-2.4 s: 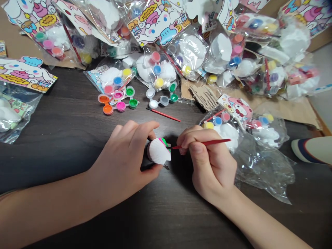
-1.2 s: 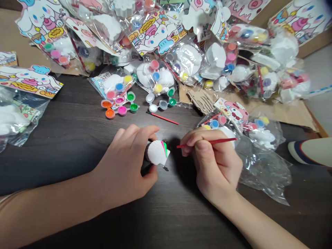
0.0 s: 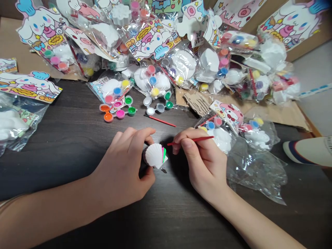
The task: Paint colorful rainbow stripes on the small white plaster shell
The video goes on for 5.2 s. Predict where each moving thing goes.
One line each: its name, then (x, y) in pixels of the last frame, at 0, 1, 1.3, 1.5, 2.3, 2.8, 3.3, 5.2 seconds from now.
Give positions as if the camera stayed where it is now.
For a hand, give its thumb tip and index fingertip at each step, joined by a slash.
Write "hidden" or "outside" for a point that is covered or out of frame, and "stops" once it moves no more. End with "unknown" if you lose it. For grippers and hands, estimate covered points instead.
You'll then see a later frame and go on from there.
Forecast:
small white plaster shell: (156, 156) (156, 156) (156, 156) (156, 155) (155, 156) (152, 154) (150, 141) (149, 140)
thin red paintbrush: (189, 140) (190, 142) (192, 143) (195, 144) (193, 141) (248, 132) hidden outside
left hand: (143, 161)/(157, 135) (142, 162)/(157, 136) (142, 162)/(157, 136) (142, 162)/(157, 136) (143, 161)/(156, 137) (141, 157)/(150, 133) (143, 146)/(146, 125) (141, 145)/(146, 127)
right hand: (184, 138)/(178, 148) (185, 139)/(179, 151) (183, 142)/(178, 151) (186, 142)/(180, 151) (185, 141)/(180, 150) (250, 127)/(256, 131) unknown

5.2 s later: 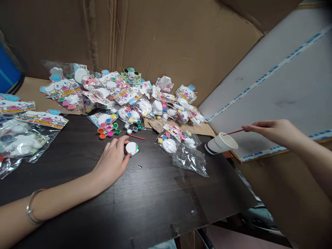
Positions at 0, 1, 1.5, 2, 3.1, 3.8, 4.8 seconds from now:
thin red paintbrush: (240, 131) (169, 125) (122, 120) (118, 125) (151, 136) (151, 139) (151, 142)

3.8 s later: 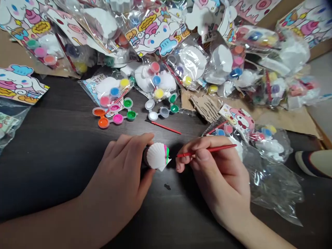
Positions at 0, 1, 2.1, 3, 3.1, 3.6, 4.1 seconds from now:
thin red paintbrush: (204, 151) (201, 155) (207, 143) (201, 150) stops
left hand: (144, 161)/(156, 141) (144, 159)/(154, 139) stops
right hand: (197, 150)/(194, 153) (191, 155)/(189, 160) (203, 140)/(197, 145) (191, 145)/(189, 154) stops

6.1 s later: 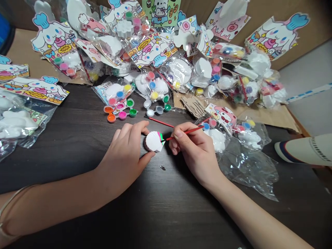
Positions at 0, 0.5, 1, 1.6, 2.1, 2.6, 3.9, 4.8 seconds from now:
thin red paintbrush: (183, 134) (183, 134) (184, 135) (185, 136) hidden outside (183, 130) (183, 130)
right hand: (172, 130)/(175, 139) (172, 131)/(176, 139) (173, 131)/(177, 140) (175, 132)/(177, 142) outside outside (177, 127)/(175, 137) (177, 127)/(175, 136)

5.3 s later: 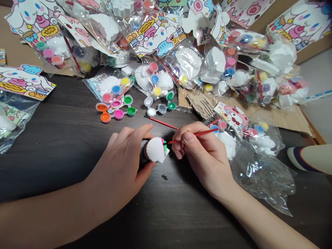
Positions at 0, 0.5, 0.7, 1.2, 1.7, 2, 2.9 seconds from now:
left hand: (147, 155)/(156, 130) (147, 155)/(154, 130) (147, 155)/(155, 129) (147, 156)/(155, 130) (148, 156)/(154, 129) (147, 156)/(153, 130) (143, 154)/(148, 128)

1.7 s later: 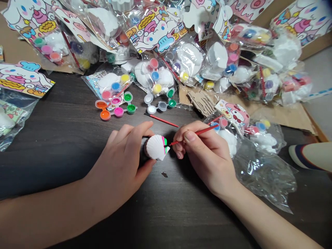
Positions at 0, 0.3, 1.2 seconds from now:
left hand: (148, 153)/(154, 127) (147, 154)/(153, 127) (142, 151)/(148, 125)

